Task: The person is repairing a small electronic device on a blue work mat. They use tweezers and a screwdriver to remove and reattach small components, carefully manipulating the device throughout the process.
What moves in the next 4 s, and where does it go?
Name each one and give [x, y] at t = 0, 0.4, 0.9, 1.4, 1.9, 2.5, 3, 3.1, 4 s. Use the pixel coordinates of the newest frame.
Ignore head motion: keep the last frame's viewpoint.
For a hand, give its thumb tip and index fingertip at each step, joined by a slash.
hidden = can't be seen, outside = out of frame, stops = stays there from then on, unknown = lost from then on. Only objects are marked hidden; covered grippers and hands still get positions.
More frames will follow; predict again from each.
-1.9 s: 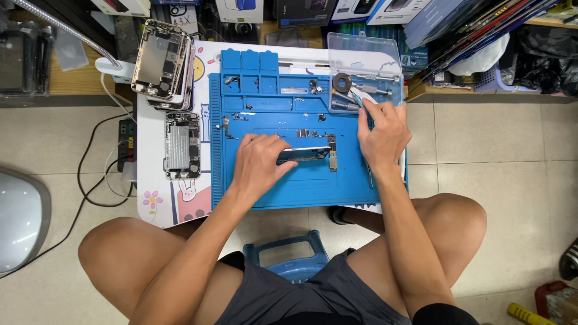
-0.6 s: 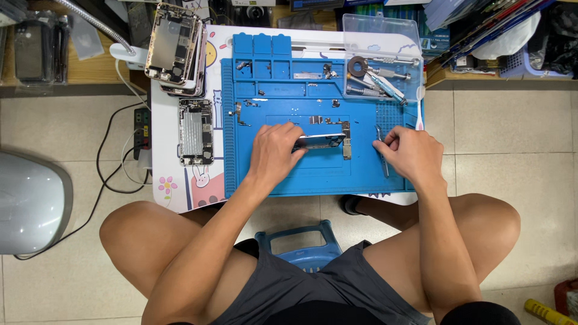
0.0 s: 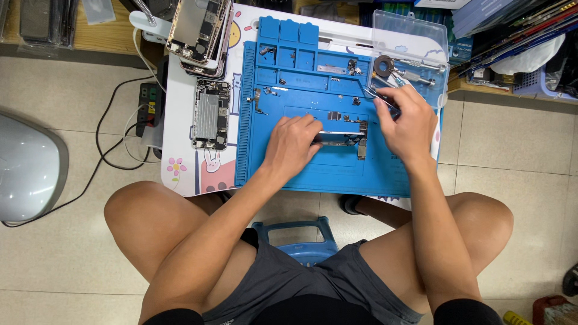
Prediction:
curved metal tweezers: [383, 99] [351, 89] [350, 85] [351, 86] [377, 135] [354, 156] [350, 154] stops
right hand: [376, 99]/[378, 93] [351, 90]/[351, 86] [352, 86]/[351, 85] [354, 88]/[353, 86] [370, 131]/[365, 131] [353, 153]/[348, 153] [346, 154]/[345, 153] stops

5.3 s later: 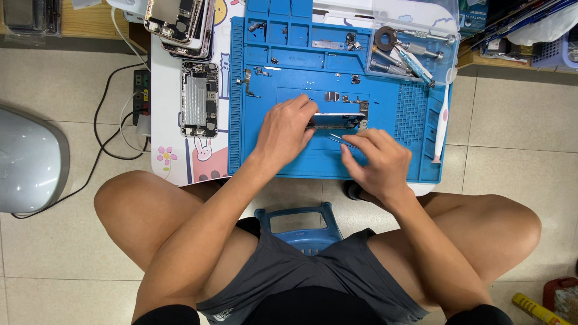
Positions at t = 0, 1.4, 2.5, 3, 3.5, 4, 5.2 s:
curved metal tweezers: [350, 144] [390, 72] [373, 66] [374, 65] [389, 91] [376, 106] [417, 123]
left hand: [310, 129]/[315, 116] [324, 131]/[317, 119] [326, 128]/[317, 118] [333, 126]/[317, 117] [331, 111]/[329, 104] [328, 112]/[332, 108] [330, 111]/[330, 114]
right hand: [344, 141]/[344, 140] [382, 67]/[382, 65] [364, 58]/[364, 58] [365, 58]/[363, 60] [376, 89]/[374, 89] [364, 103]/[359, 102] [408, 118]/[406, 115]

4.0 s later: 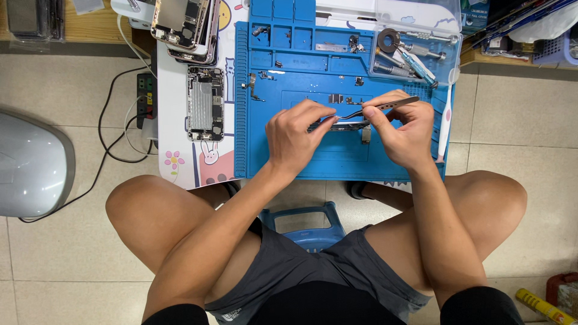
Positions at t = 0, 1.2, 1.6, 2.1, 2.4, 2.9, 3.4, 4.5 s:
light blue precision screwdriver: [418, 66] [418, 66] [418, 66] [418, 66] [418, 66] [416, 69] [417, 96] [381, 108]
curved metal tweezers: [379, 108] [424, 123] [416, 134] [403, 132] [402, 139] stops
right hand: [368, 106]/[362, 104] [411, 119]/[408, 116] [396, 137]/[397, 121] [382, 153]/[388, 125] [422, 93]/[429, 85] [427, 81]/[431, 75] [420, 92]/[424, 92] [368, 107]/[365, 108]

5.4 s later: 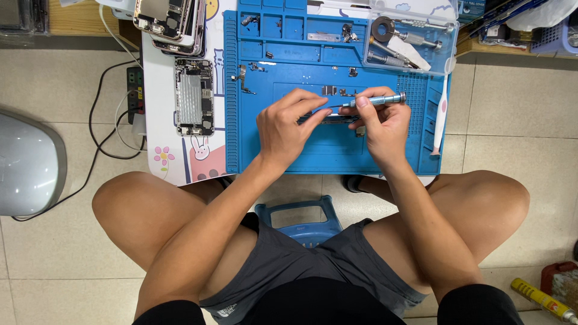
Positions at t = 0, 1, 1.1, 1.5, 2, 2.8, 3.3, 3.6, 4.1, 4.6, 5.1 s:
light blue precision screwdriver: [374, 100] [401, 95] [393, 96] [396, 102] [348, 116] [343, 114] stops
left hand: [327, 107]/[328, 102] [319, 128]/[324, 112] [319, 127]/[322, 114] [319, 125]/[320, 116] stops
right hand: [359, 99]/[356, 100] [423, 90]/[407, 87] [411, 90]/[411, 87] [423, 91]/[408, 98] [345, 106]/[352, 114] [335, 107]/[342, 115] stops

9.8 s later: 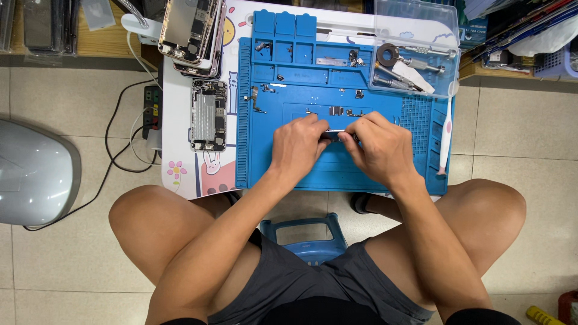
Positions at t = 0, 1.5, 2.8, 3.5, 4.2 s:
light blue precision screwdriver: [350, 137] [349, 138] hidden hidden [341, 114]
left hand: [324, 142]/[324, 135] [323, 143]/[324, 134] [321, 141]/[326, 129] [323, 142]/[327, 119] [327, 140]/[325, 114]
right hand: [343, 131]/[350, 136] [340, 132]/[347, 136] [337, 133]/[343, 129] [342, 117]/[340, 114] [338, 109]/[334, 101]

